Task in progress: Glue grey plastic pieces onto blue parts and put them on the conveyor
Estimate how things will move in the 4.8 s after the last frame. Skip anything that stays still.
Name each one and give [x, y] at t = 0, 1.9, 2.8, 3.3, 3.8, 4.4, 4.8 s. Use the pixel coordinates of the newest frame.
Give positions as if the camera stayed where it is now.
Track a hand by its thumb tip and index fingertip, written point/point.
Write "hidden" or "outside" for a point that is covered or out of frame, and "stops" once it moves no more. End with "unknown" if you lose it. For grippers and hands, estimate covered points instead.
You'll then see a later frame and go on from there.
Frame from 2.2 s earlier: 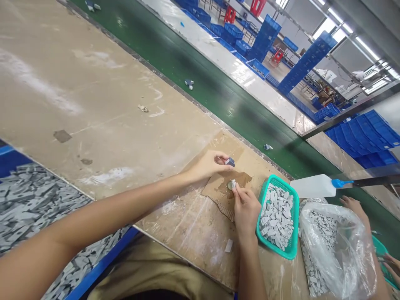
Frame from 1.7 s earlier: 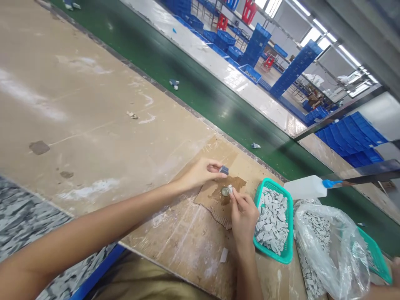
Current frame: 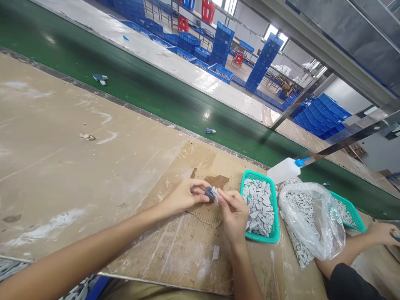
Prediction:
blue plastic part: [209, 193] hidden [69, 94] stops
blue plastic part: [211, 131] [187, 118] [211, 165] [191, 171] [191, 172] [191, 167] [192, 168]
small grey plastic piece: hidden hidden [262, 194] [211, 199] [212, 197] [207, 192] [205, 192]
left hand: [211, 200]/[212, 194] [189, 113]/[183, 114] [216, 172]/[209, 158] [197, 173]/[201, 159] [194, 174]/[199, 166] [198, 171]/[195, 167] [199, 173]/[197, 169]
right hand: [220, 197]/[217, 190] [259, 198]/[255, 192] [263, 199]/[259, 191] [215, 204]/[214, 195] [212, 204]/[216, 193] [211, 198]/[210, 191] [209, 198]/[208, 191]

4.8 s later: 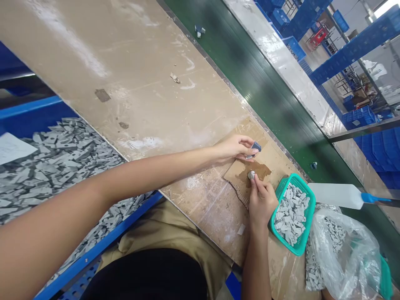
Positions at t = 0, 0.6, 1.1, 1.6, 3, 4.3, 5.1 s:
blue plastic part: [256, 147] [269, 159] [285, 181] [282, 178] [268, 143] [233, 43] [233, 43]
blue plastic part: [314, 165] [314, 165] [314, 165] [314, 165] [314, 165] [299, 122] [297, 145]
small grey plastic piece: [252, 174] [264, 176] [263, 180] [262, 177] [259, 140] hidden hidden
small grey plastic piece: hidden hidden hidden hidden hidden [291, 194] [263, 180]
left hand: [260, 154]/[256, 150] [256, 166]/[258, 160] [259, 189]/[262, 180] [260, 187]/[260, 179] [263, 146]/[259, 137] [277, 121]/[277, 118] [266, 141]/[268, 138]
right hand: [255, 182]/[254, 174] [267, 184]/[266, 176] [268, 189]/[266, 179] [268, 191]/[265, 177] [304, 203]/[299, 193] [296, 197]/[292, 193] [270, 188]/[265, 178]

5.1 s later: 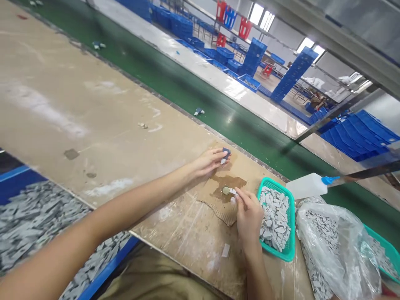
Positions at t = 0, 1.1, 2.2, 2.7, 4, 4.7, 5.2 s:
blue plastic part: [226, 153] [221, 155] [235, 185] [237, 186] [230, 206] [207, 179] [208, 158]
small grey plastic piece: [233, 191] [225, 189] [242, 186] [240, 185] [239, 211] [212, 179] [212, 152]
left hand: [227, 155]/[229, 153] [227, 157]/[227, 158] [237, 195]/[238, 184] [239, 194]/[240, 188] [227, 218]/[234, 215] [205, 188]/[211, 180] [205, 164]/[212, 155]
right hand: [240, 196]/[234, 188] [228, 196]/[226, 190] [246, 196]/[245, 187] [248, 199]/[240, 186] outside/[313, 297] [306, 269]/[296, 248] [266, 214]/[259, 212]

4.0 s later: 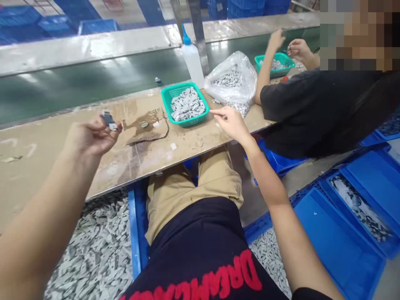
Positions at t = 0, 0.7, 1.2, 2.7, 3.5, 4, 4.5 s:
blue plastic part: [108, 120] [96, 130] [93, 123] [53, 98] stops
blue plastic part: [158, 81] [158, 81] [158, 81] [76, 89] [101, 118] [108, 120] [108, 119]
small grey plastic piece: [106, 113] [80, 121] [73, 110] hidden hidden hidden hidden
small grey plastic piece: hidden hidden hidden [138, 102] [128, 121] stops
left hand: [110, 126]/[102, 117] [90, 132]/[79, 122] [82, 124]/[78, 113] [83, 87]/[84, 90] [67, 108]/[87, 114] [84, 113]/[91, 115] [81, 113]/[88, 115]
right hand: [215, 116]/[208, 113] [184, 102]/[177, 100] [176, 111]/[174, 115] [139, 101]/[138, 103] [128, 120]/[131, 122] [128, 121]/[128, 121] [130, 124]/[130, 125]

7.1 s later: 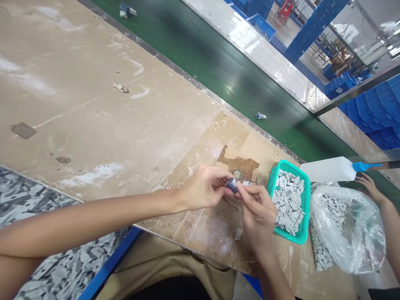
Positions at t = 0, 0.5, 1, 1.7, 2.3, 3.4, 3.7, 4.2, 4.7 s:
blue plastic part: [231, 185] [226, 170] [210, 154] [197, 75] [184, 63] stops
blue plastic part: [261, 116] [261, 116] [261, 116] [261, 116] [270, 101] [246, 169] [248, 163] [251, 154] [240, 142]
small grey plastic piece: [235, 182] [234, 168] [227, 148] hidden hidden hidden hidden hidden hidden
small grey plastic piece: hidden hidden hidden hidden hidden hidden [304, 171] [249, 173] [243, 171]
left hand: [231, 190]/[237, 189] [232, 176]/[236, 167] [228, 156]/[230, 150] [229, 84]/[222, 79] [247, 99]/[237, 95] [238, 167]/[233, 149] [240, 161]/[233, 152] [239, 155]/[233, 150] [232, 151]/[227, 148]
right hand: [245, 196]/[237, 184] [250, 184]/[251, 165] [302, 185]/[296, 178] [291, 191]/[285, 179] [286, 181]/[283, 184] [285, 178]/[285, 180] [305, 171]/[296, 169] [248, 176]/[245, 171] [245, 177]/[242, 168]

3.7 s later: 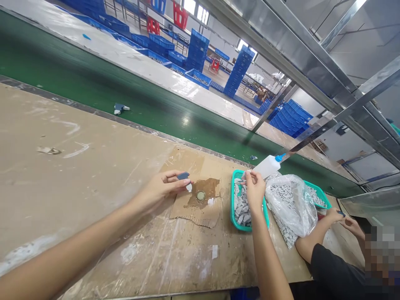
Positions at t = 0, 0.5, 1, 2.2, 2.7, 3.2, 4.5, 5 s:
blue plastic part: [183, 177] [185, 174] [181, 170] [174, 168] [173, 172] [171, 172] [190, 194] [189, 197]
small grey plastic piece: [248, 172] [208, 189] [204, 190] [204, 190] [200, 193] [198, 194] [199, 194] [193, 195]
left hand: [192, 181]/[188, 177] [191, 177]/[189, 175] [186, 176]/[184, 176] [183, 173]/[179, 173] [182, 177]/[180, 176] [182, 176]/[179, 174] [192, 201]/[196, 201] [193, 202]/[197, 201]
right hand: [247, 172]/[244, 173] [207, 192]/[205, 189] [207, 194]/[202, 188] [208, 196]/[204, 189] [206, 199]/[202, 191] [204, 200]/[198, 193] [207, 201]/[202, 193] [203, 203]/[193, 194]

